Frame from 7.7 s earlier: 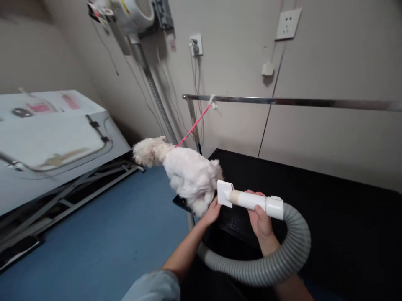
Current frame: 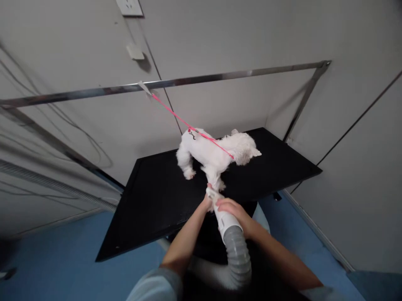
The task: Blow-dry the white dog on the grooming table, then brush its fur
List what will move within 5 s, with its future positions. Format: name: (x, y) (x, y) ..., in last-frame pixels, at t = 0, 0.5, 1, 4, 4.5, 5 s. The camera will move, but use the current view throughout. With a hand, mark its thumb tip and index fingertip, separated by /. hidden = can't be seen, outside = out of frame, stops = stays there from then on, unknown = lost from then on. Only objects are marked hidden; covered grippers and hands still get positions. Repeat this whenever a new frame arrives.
white dryer nozzle with grey hose: (224, 215) (230, 224) (242, 223) (219, 223) (239, 191) (236, 194)
small white dog: hidden hidden (210, 149) (209, 160) (209, 163) hidden
right hand: (218, 231)/(216, 215) (225, 236)/(226, 219) (235, 234)/(231, 225) (216, 228)/(214, 216) (243, 187)/(240, 188) (240, 190)/(241, 189)

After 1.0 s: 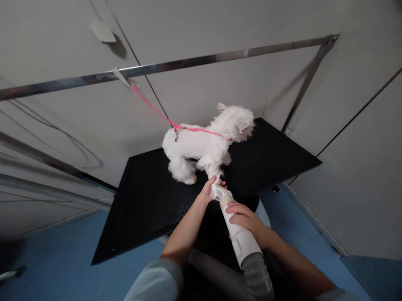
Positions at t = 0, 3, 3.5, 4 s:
white dryer nozzle with grey hose: (236, 224) (212, 225) (235, 187) (231, 191)
small white dog: (203, 144) (202, 156) (202, 159) hidden
left hand: (217, 175)/(221, 180) (200, 204)/(199, 199) (203, 202)/(203, 202) unknown
right hand: (228, 236)/(225, 228) (209, 230)/(207, 218) (238, 183)/(236, 183) (235, 187)/(237, 185)

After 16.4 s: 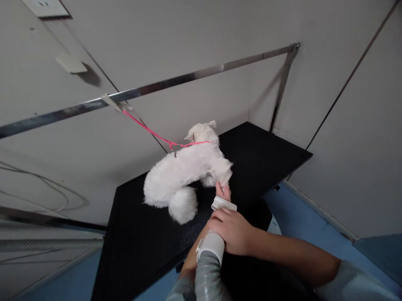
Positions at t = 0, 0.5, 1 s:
white dryer nozzle with grey hose: (217, 228) (226, 224) (255, 197)
right hand: (214, 236)/(210, 228) (220, 233)/(214, 223) (257, 199)/(259, 194)

